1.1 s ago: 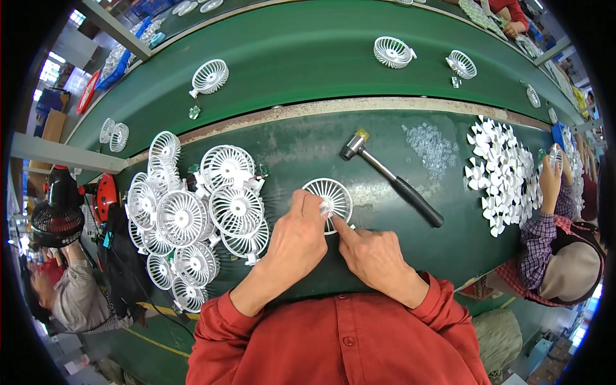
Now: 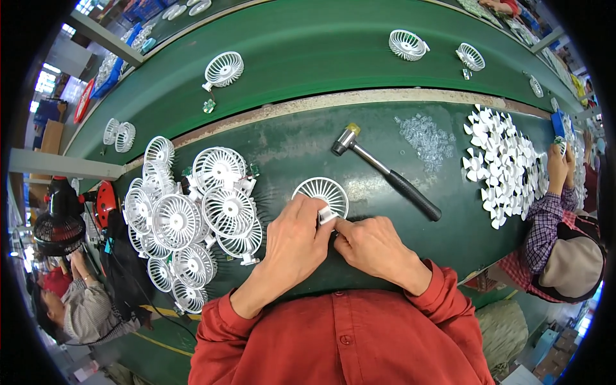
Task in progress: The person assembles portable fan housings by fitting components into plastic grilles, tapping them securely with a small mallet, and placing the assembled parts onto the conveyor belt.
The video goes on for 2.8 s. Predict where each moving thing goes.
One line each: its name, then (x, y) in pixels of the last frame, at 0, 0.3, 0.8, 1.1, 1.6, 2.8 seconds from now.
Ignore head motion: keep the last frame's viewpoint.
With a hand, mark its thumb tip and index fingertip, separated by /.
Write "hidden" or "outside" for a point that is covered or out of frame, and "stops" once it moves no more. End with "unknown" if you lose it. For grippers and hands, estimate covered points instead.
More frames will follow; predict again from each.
white round fan grille: (320, 203) (317, 209) (318, 207) (317, 207) (317, 207) (314, 243)
left hand: (323, 221)/(322, 206) (323, 232)/(324, 207) (328, 235)/(330, 208) (330, 242)/(333, 217) (334, 240)/(336, 218) (341, 250)/(340, 238)
right hand: (343, 237)/(337, 223) (343, 237)/(337, 224) (349, 244)/(346, 232) (351, 245)/(354, 238) (353, 244)/(357, 242) (349, 250)/(343, 235)

